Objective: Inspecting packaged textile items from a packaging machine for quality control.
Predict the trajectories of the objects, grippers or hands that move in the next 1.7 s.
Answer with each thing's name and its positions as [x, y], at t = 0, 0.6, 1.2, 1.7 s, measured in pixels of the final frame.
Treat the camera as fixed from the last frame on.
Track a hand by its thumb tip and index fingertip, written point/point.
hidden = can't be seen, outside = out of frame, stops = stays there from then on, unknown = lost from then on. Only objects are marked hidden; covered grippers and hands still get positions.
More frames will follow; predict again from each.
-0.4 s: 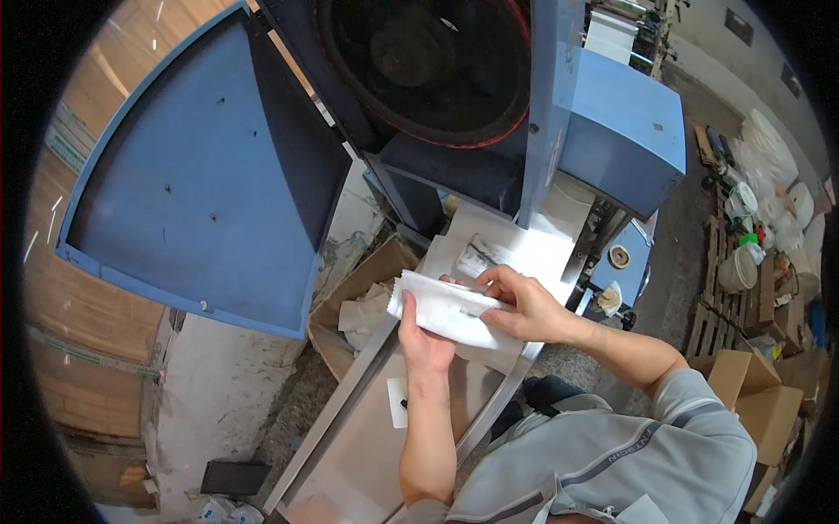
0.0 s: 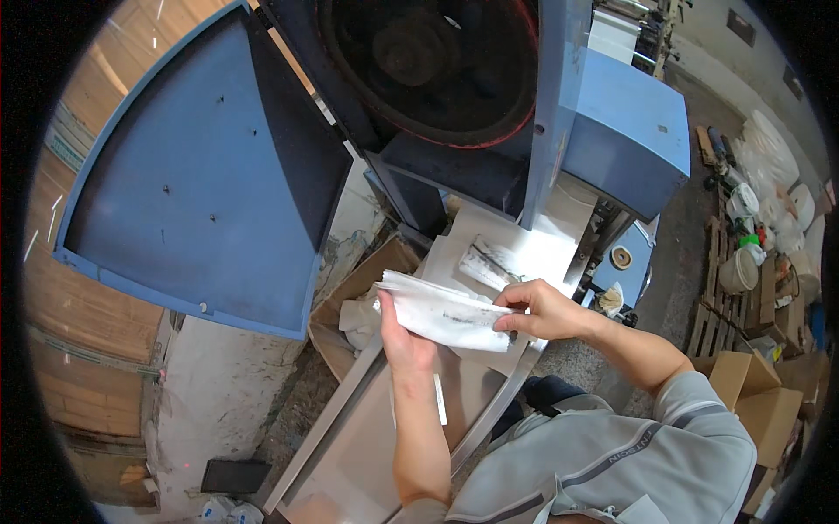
folded white cloth: [446, 313] [462, 301] [479, 276] [490, 295]
left hand: [378, 294]/[403, 274] [425, 278]/[447, 271] [483, 310]/[464, 285] [476, 322]/[465, 295]
right hand: [502, 329]/[502, 322] [483, 298]/[476, 285] [488, 287]/[487, 254] [500, 283]/[494, 277]

